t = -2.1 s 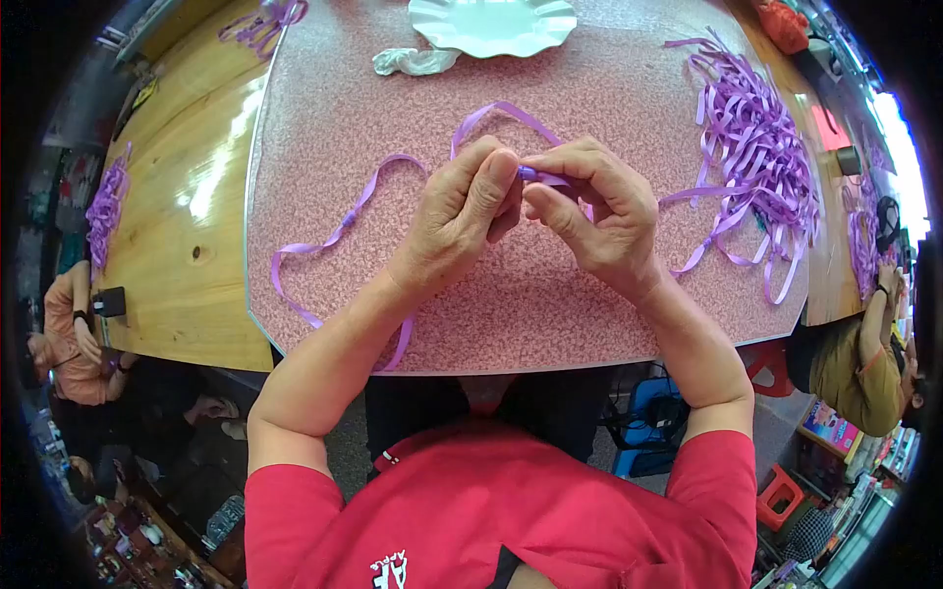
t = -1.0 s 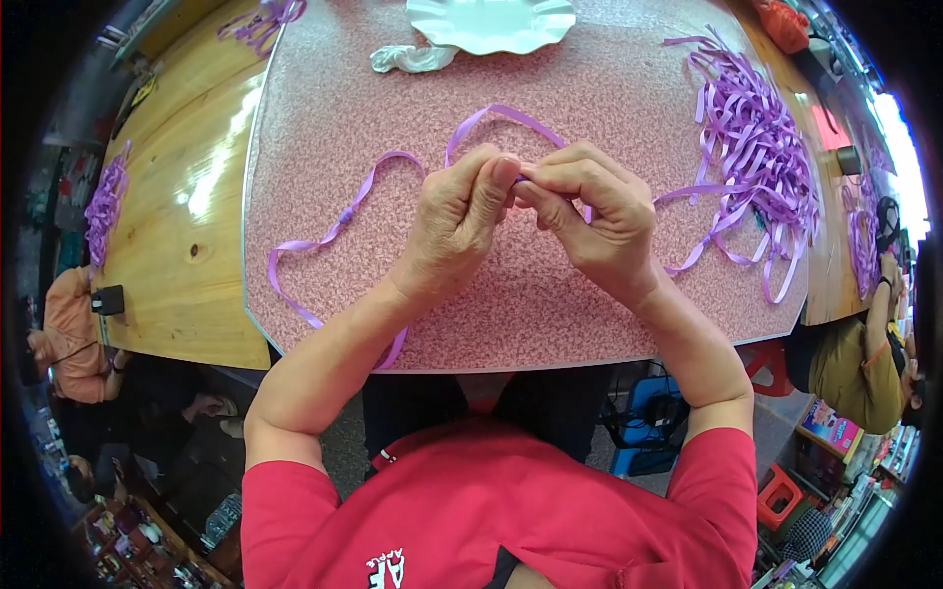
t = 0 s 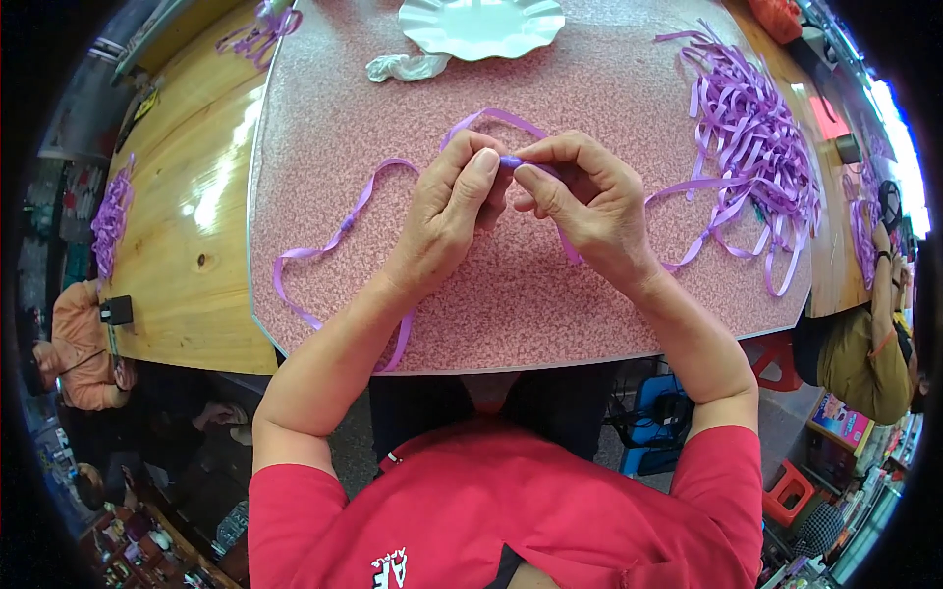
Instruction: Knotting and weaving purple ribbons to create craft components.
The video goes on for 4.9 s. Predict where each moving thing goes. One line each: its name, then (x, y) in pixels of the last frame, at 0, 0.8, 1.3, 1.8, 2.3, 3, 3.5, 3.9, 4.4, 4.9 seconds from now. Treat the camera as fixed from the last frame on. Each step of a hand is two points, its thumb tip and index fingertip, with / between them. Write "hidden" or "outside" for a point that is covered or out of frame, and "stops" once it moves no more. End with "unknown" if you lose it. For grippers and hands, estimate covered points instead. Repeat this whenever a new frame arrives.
purple ribbon with blue bead: (504, 115) (505, 114) (509, 113) (511, 118) (568, 169) (528, 121) stops
purple satin ribbon: (681, 186) (681, 186) (681, 186) (681, 186) (681, 186) (717, 247) (652, 215) (637, 227) (570, 151) (624, 130)
left hand: (488, 152)/(507, 161) (497, 160)/(502, 177) (503, 170)/(510, 187) (502, 165)/(516, 190) (451, 134)/(469, 169) (604, 263)/(630, 215) (508, 186)/(510, 190) (579, 186)/(582, 187) (536, 127)/(526, 140) (488, 51)/(477, 27)
right hand: (528, 172)/(524, 155) (524, 183)/(521, 162) (523, 188)/(525, 168) (516, 193)/(518, 175) (637, 82)/(624, 68) (599, 263)/(607, 256) (730, 239)/(739, 241) (585, 208)/(581, 152) (558, 156)/(557, 137) (588, 123)/(588, 117)

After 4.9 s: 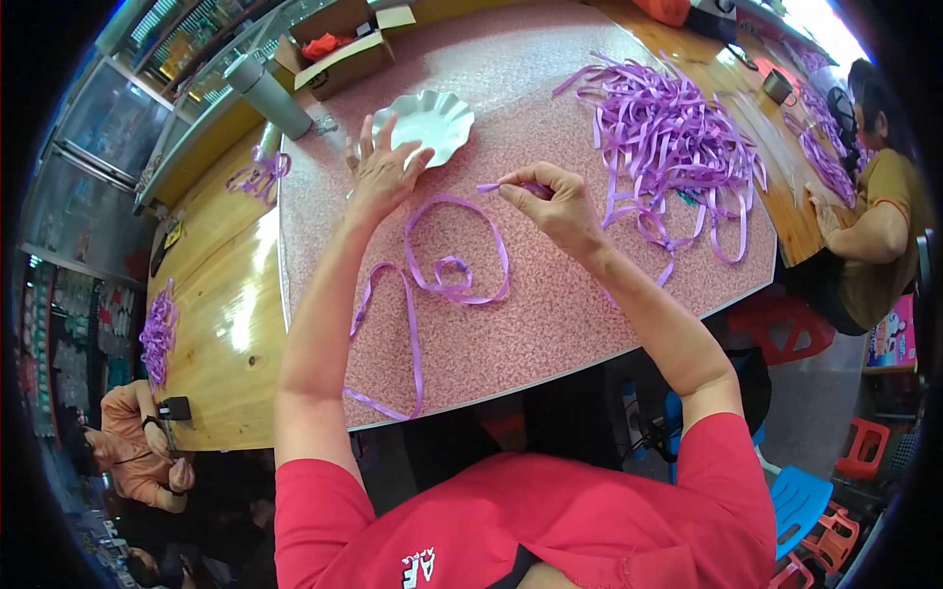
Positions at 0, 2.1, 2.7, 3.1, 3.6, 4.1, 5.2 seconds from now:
purple satin ribbon: (530, 188) (607, 287) (587, 317) stops
left hand: (431, 160)/(419, 142) (450, 300)/(449, 293) (458, 316)/(451, 309) (446, 310)/(458, 301) (450, 307)/(454, 299) (452, 294)/(467, 290) (462, 301)/(449, 283)
right hand: (505, 194)/(506, 189) (477, 283)/(480, 278) (476, 289)/(470, 291) (475, 324)/(466, 316) (471, 307)/(475, 302) (476, 294)/(477, 296) (481, 281)/(470, 296)

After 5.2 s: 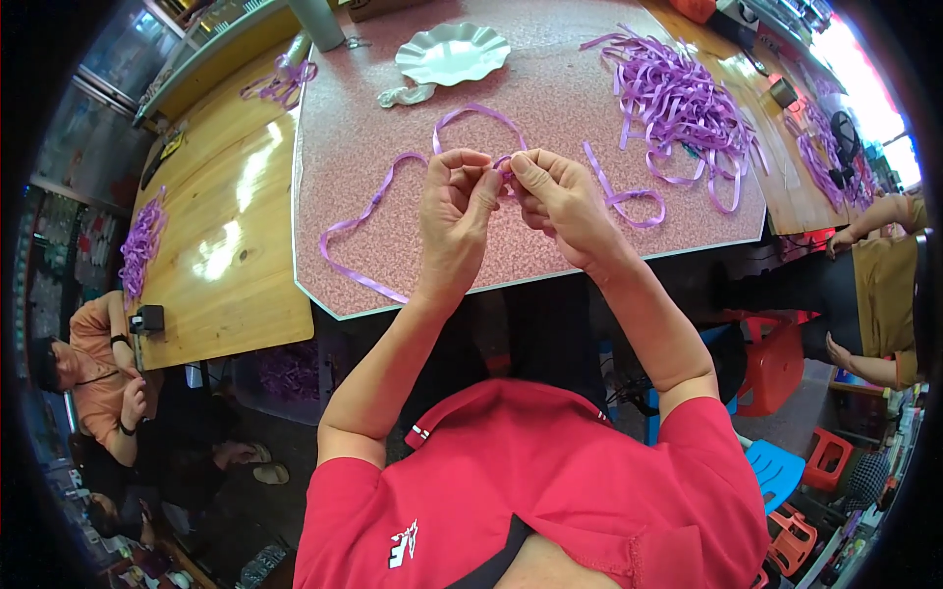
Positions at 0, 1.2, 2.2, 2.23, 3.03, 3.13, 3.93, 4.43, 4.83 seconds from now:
purple satin ribbon: (616, 197) (623, 200) (576, 239) (583, 244) (584, 244) (586, 246) (640, 195) (518, 183) (632, 161)
left hand: (495, 176)/(485, 159) (499, 176)/(498, 173) (520, 194)/(514, 190) (519, 194)/(513, 191) (520, 193)/(516, 191) (521, 192)/(518, 191) (513, 229)/(508, 222) (553, 235)/(558, 197) (501, 199)/(509, 185)
right hand: (518, 157)/(503, 173) (514, 161)/(505, 164) (536, 193)/(534, 182) (535, 192)/(533, 182) (534, 195)/(530, 187) (536, 193)/(533, 187) (539, 218)/(545, 215) (574, 183)/(553, 180) (789, 139)/(777, 127)

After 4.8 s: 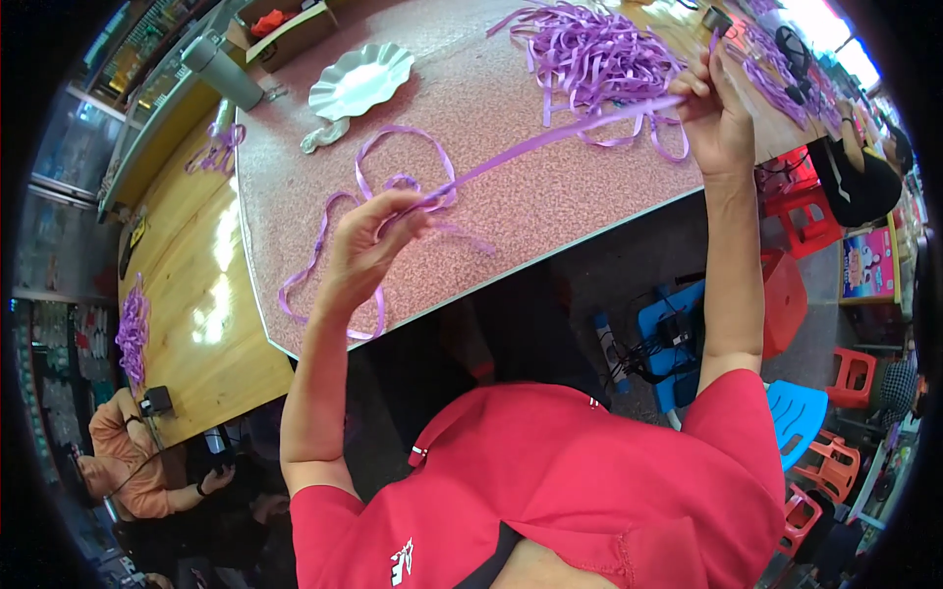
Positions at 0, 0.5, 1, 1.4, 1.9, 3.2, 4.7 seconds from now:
purple satin ribbon: (538, 141) (527, 210) (553, 188) (541, 195) (471, 264) (542, 193) (532, 203)
left hand: (421, 219)/(426, 202) (340, 258)/(349, 258) (386, 240)/(396, 241) (382, 241)/(391, 243) (374, 234)/(386, 236) (397, 247)/(395, 241) (406, 233)/(393, 228)
right hand: (718, 62)/(700, 53) (656, 90)/(657, 83) (404, 239)/(392, 223) (405, 239)/(392, 212) (413, 232)/(402, 220) (418, 231)/(417, 220) (409, 206)/(407, 212)

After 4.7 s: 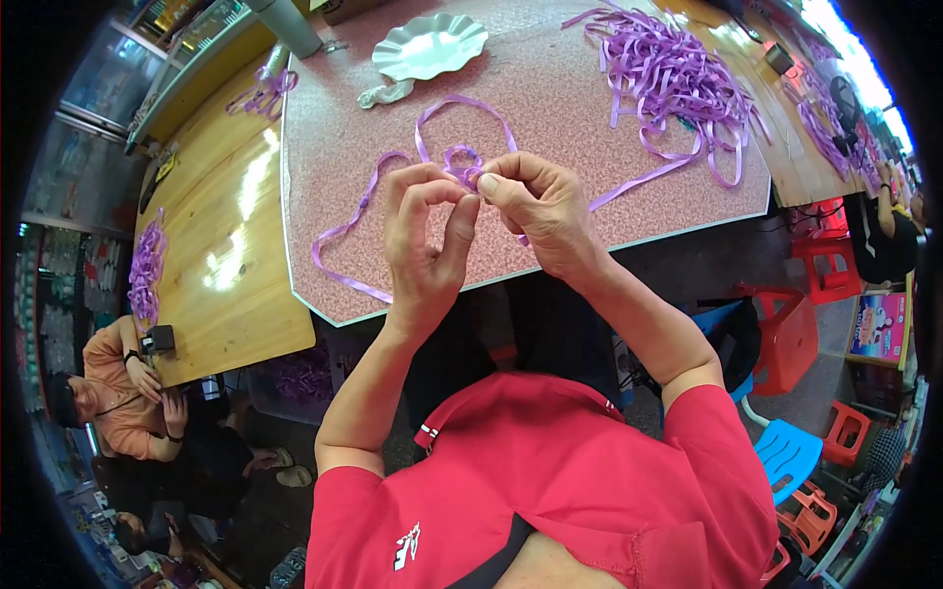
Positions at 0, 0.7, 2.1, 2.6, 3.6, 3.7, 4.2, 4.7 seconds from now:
left hand: (474, 203)/(463, 195) (460, 197)/(467, 183) (459, 191)/(464, 181) (457, 178)/(470, 181) (461, 184)/(459, 179) (459, 184)/(457, 178) (481, 191)/(480, 181) (461, 184)/(472, 185)
right hand: (483, 177)/(477, 182) (495, 198)/(491, 186) (482, 188)/(478, 179) (479, 194)/(478, 191) (480, 185)/(479, 185) (486, 176)/(486, 174) (492, 169)/(486, 170) (494, 187)/(487, 187)

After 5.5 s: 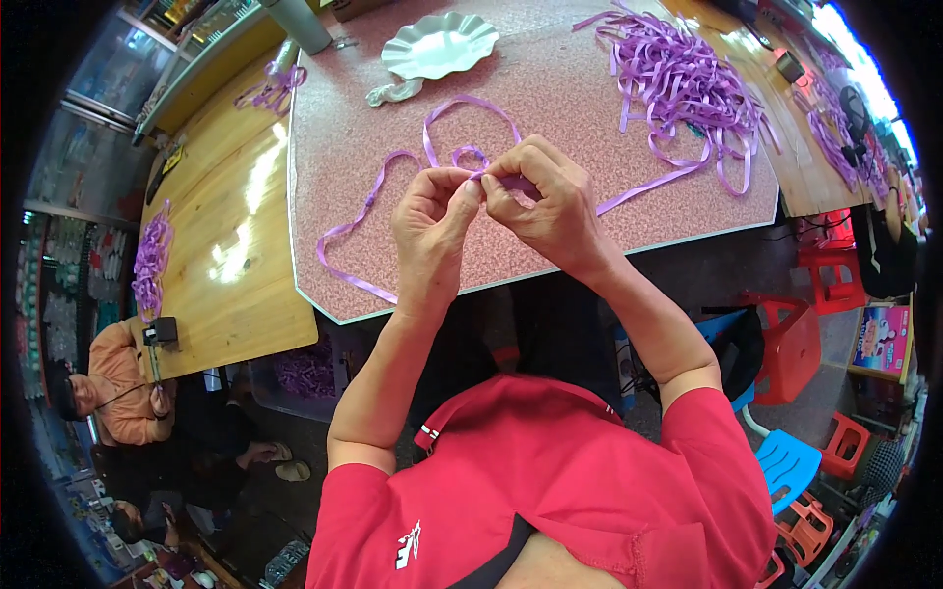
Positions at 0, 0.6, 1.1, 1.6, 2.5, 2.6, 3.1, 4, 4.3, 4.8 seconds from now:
purple satin ribbon: (609, 205) (610, 204) (611, 205) (612, 205) (623, 195) (623, 195) (545, 236) (568, 208) (568, 202) (565, 201)
left hand: (474, 184)/(472, 174) (478, 186)/(474, 177) (473, 184)/(476, 186) (483, 187)/(477, 177) (479, 187)/(470, 179) (479, 188)/(469, 182) (487, 192)/(479, 185) (480, 115)/(481, 117) (476, 122)/(476, 126) (480, 130)/(477, 132)
right hand: (490, 183)/(496, 175) (492, 177)/(489, 178) (493, 182)/(489, 187) (498, 166)/(493, 176) (499, 181)/(494, 175) (503, 183)/(498, 173) (507, 194)/(501, 185) (492, 111)/(486, 110) (494, 117)/(490, 113) (489, 129)/(489, 125)

